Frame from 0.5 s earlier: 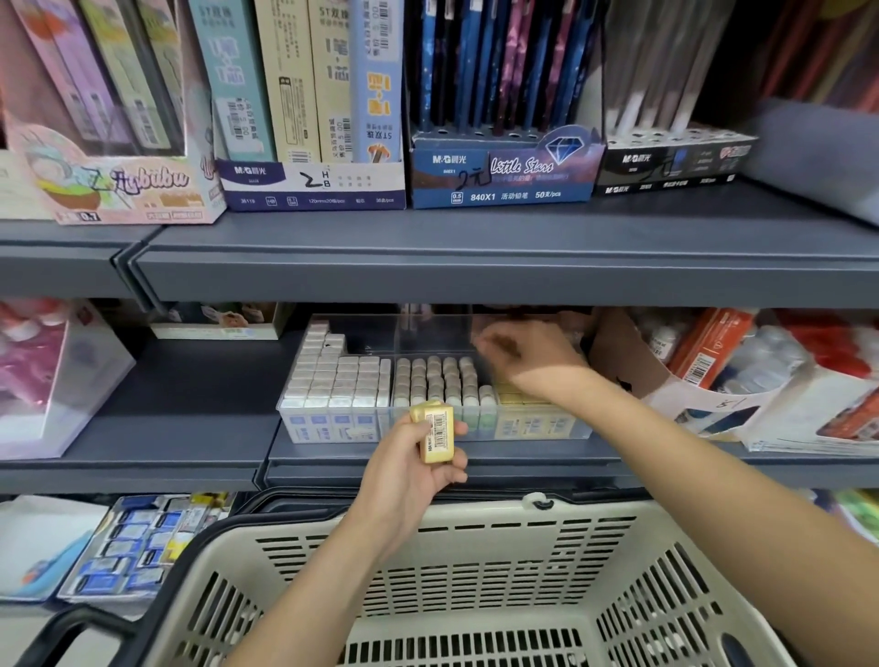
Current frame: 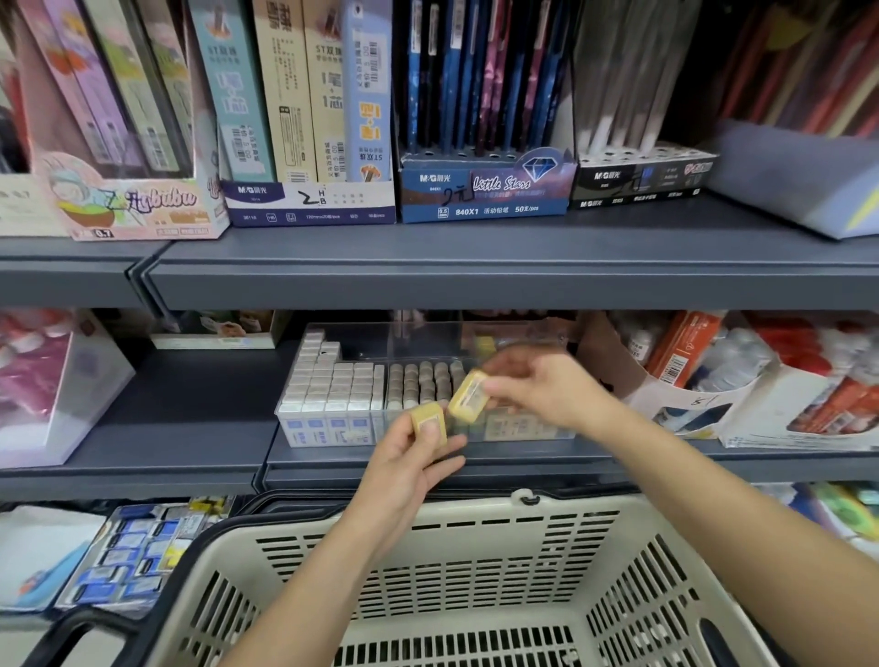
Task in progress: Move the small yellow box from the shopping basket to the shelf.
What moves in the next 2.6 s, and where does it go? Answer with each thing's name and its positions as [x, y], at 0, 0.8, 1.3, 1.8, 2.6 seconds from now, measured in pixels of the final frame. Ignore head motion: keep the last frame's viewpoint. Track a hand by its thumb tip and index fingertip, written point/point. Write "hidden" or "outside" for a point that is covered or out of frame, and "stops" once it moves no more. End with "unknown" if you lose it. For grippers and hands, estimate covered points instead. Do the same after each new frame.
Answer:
small yellow box with barcode: [429, 419] [454, 437] [473, 399] [507, 328] hidden
left hand: [437, 425]/[452, 407] [462, 443]/[465, 424] [457, 423]/[460, 403] [395, 429]/[382, 393] [390, 427]/[385, 392]
right hand: [481, 380]/[481, 371] [502, 332]/[495, 332] [482, 386]/[475, 381] [519, 329]/[525, 333] [502, 350]/[497, 345]

